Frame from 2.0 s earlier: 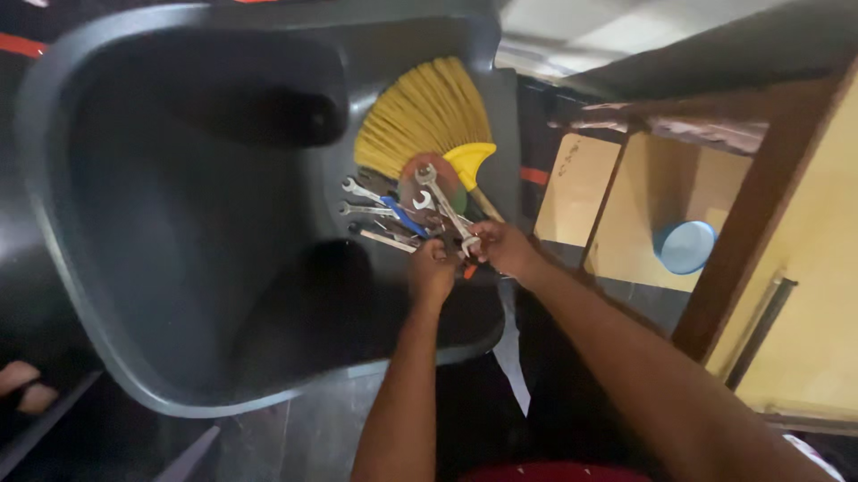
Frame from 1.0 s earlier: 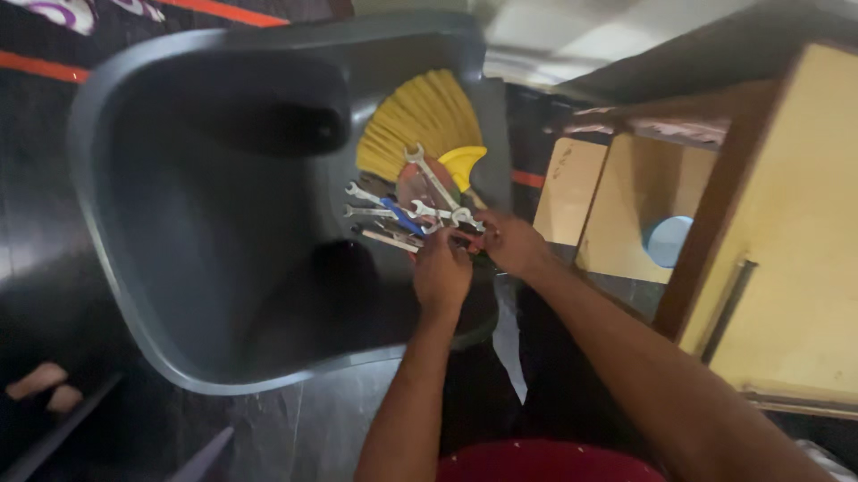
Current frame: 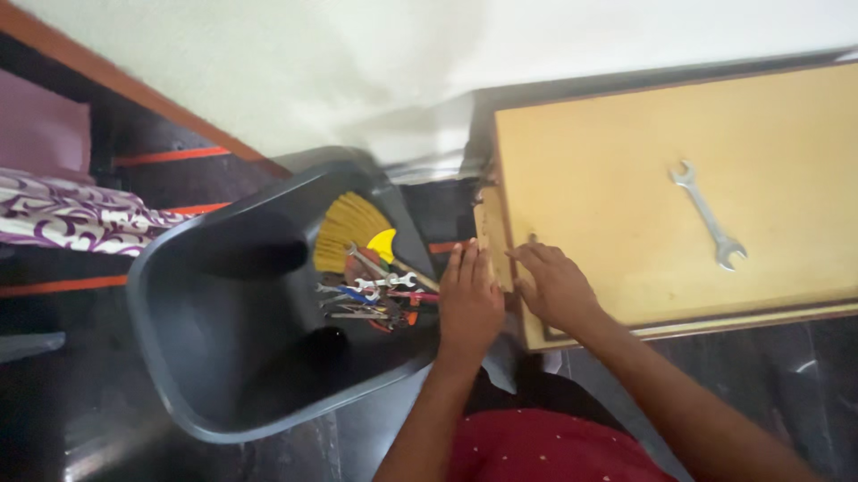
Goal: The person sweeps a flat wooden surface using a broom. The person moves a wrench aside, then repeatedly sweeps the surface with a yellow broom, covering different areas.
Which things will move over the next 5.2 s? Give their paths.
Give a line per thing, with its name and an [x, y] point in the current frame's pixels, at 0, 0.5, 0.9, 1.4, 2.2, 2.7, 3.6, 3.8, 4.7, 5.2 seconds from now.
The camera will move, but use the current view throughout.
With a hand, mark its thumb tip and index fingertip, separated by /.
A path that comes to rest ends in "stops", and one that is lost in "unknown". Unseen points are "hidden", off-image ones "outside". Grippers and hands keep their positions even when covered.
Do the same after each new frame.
large silver open-ended wrench: [706, 216] [706, 216] [706, 216] [706, 216] [707, 205] [714, 207] [707, 214] [704, 218] [671, 224] [619, 278]
left hand: [493, 282]/[482, 247] [618, 284]/[612, 239] [676, 279]/[673, 230] [671, 246]/[671, 198] [663, 243]/[667, 197] [695, 250]/[697, 207] [706, 252]/[706, 207] [706, 248]/[710, 205] [673, 241]/[660, 237] [626, 294]/[613, 286]
right hand: [519, 284]/[511, 250] [647, 283]/[645, 253] [689, 272]/[687, 244] [694, 250]/[695, 222] [720, 249]/[732, 231] [730, 249]/[749, 228] [722, 247]/[729, 244] [715, 252]/[715, 247] [696, 268]/[679, 257] [665, 319]/[646, 305]

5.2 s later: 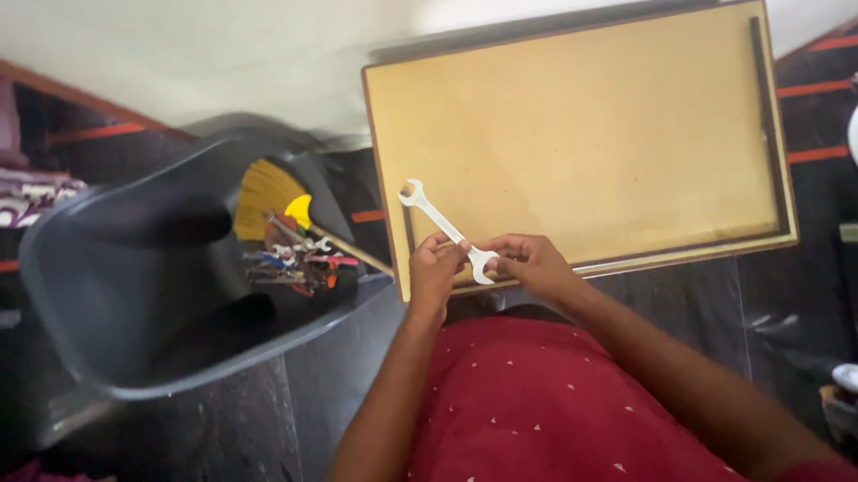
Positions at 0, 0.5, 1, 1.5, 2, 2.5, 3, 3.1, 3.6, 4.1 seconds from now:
large silver open-ended wrench: [448, 229] [417, 256] [314, 276] [288, 245] [287, 240] [274, 218] stops
left hand: [464, 244]/[459, 237] [450, 283]/[446, 271] [338, 296]/[338, 286] [297, 261]/[304, 259] [302, 260]/[307, 259] [294, 259]/[286, 250] [306, 250]/[283, 221] [310, 254]/[294, 222] [316, 252]/[291, 219] [309, 252]/[292, 221]
right hand: [491, 264]/[481, 252] [460, 292]/[449, 277] [350, 296]/[342, 285] [314, 260]/[315, 255] [316, 253]/[311, 249] [338, 241]/[343, 231] [335, 248]/[358, 237] [334, 241]/[350, 237] [350, 250]/[355, 242] [347, 256]/[355, 250]

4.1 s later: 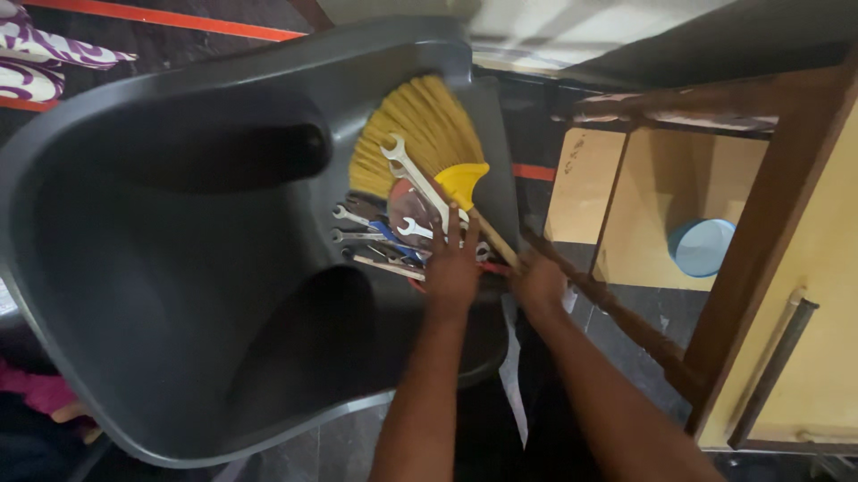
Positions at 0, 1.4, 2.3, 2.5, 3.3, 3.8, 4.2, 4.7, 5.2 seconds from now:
yellow broom with wooden handle: [461, 186] [494, 194] [549, 226] [562, 227] [548, 249] [593, 282] [716, 377] [822, 383] [841, 359]
left hand: [476, 261]/[472, 210] [477, 256]/[464, 219] [485, 261]/[464, 214] [483, 266]/[463, 220] [480, 294]/[466, 257] [536, 343]/[525, 293] [715, 399]/[794, 367] outside outside
right hand: [509, 270]/[519, 264] [535, 279]/[550, 269] [567, 327]/[583, 323] [577, 333]/[595, 326] [582, 361]/[599, 354] [636, 412]/[651, 400] outside/[754, 466] outside outside

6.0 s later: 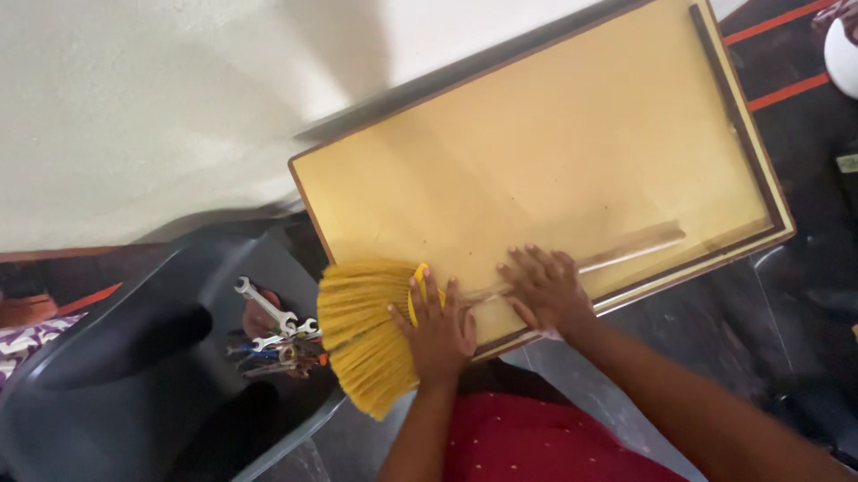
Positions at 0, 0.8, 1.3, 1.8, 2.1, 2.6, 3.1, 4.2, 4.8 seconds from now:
yellow broom with wooden handle: [426, 297] [425, 298] [422, 299] [431, 296] [435, 290] [435, 286] [428, 277] [569, 228] [586, 225]
left hand: [469, 313]/[449, 279] [468, 311]/[449, 277] [465, 315]/[446, 280] [465, 309]/[456, 279] [468, 305]/[460, 274] [463, 302]/[455, 281] [460, 277]/[449, 256] [526, 288]/[513, 250] [529, 299]/[518, 262]
right hand: [511, 302]/[501, 267] [512, 304]/[503, 266] [511, 304]/[499, 267] [518, 297]/[506, 264] [531, 300]/[514, 267] [571, 307]/[548, 274] [569, 304]/[556, 289] [577, 236]/[591, 219] [590, 234]/[591, 206]

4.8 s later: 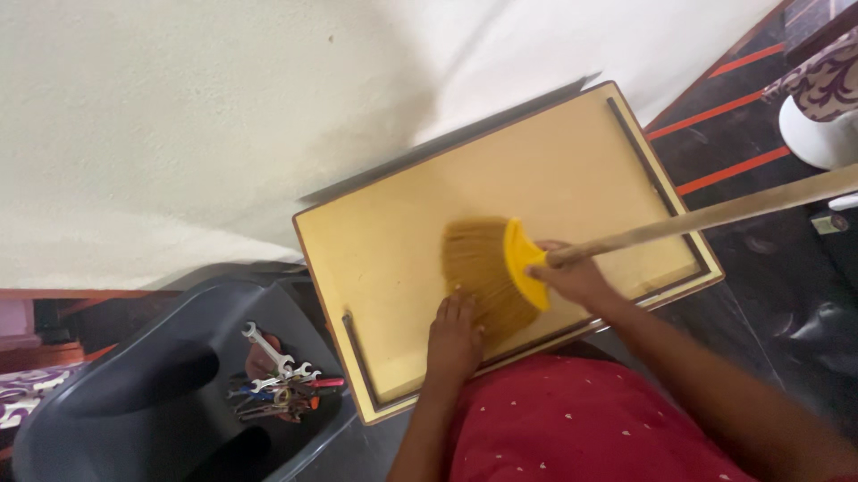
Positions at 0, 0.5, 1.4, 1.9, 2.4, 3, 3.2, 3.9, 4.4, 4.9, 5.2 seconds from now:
yellow broom with wooden handle: [527, 264] [663, 186] [646, 202] [627, 194] [579, 246] [683, 209] [735, 183] [698, 205] [699, 180] [750, 137] [746, 140]
left hand: [481, 329]/[470, 295] [485, 321]/[473, 286] [532, 300]/[530, 263] [577, 276]/[560, 233] [582, 295]/[553, 249] [543, 285]/[541, 245] [541, 282]/[535, 240] [605, 278]/[591, 236] [603, 274]/[589, 233] [590, 277]/[575, 237] [595, 275]/[582, 233]
right hand: [529, 271]/[531, 249] [675, 189]/[672, 173] [648, 202]/[655, 187] [632, 193]/[637, 177] [578, 254]/[575, 231] [676, 217]/[688, 205] [724, 200]/[733, 180] [693, 213]/[701, 197] [697, 182]/[698, 168] [737, 139]/[757, 130] [736, 148]/[752, 128]

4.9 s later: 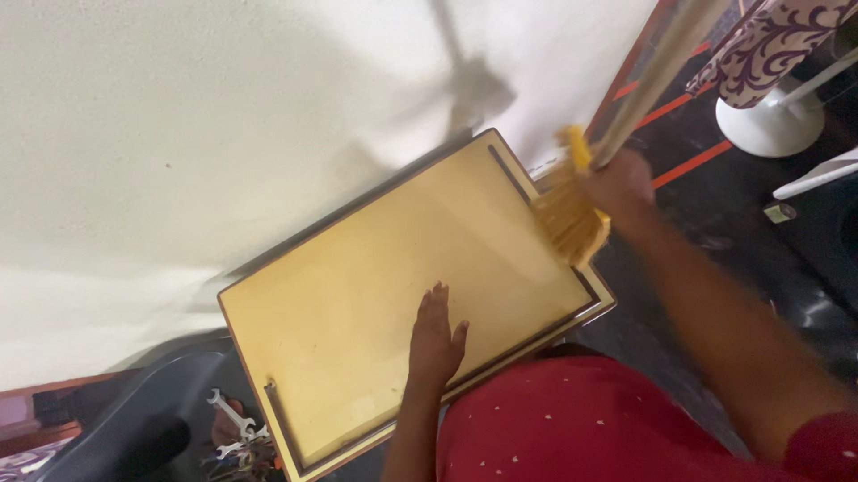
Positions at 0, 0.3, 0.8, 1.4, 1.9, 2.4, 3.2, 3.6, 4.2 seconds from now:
yellow broom with wooden handle: [583, 166] [571, 174] [560, 189] [512, 183] [548, 158] [606, 140] [606, 189] [598, 210] [607, 213]
left hand: [464, 324]/[443, 287] [468, 321]/[448, 283] [465, 320]/[445, 283] [466, 328]/[444, 291] [461, 334]/[437, 298] [471, 334]/[446, 298] [473, 357]/[445, 333] [488, 371]/[463, 346] [500, 382]/[473, 359]
right hand: [570, 171]/[590, 158] [562, 183]/[575, 161] [549, 193]/[563, 166] [511, 187]/[525, 167] [537, 162]/[557, 149] [600, 135]/[617, 125] [606, 184]/[613, 175] [596, 206]/[602, 198] [607, 207]/[612, 195]

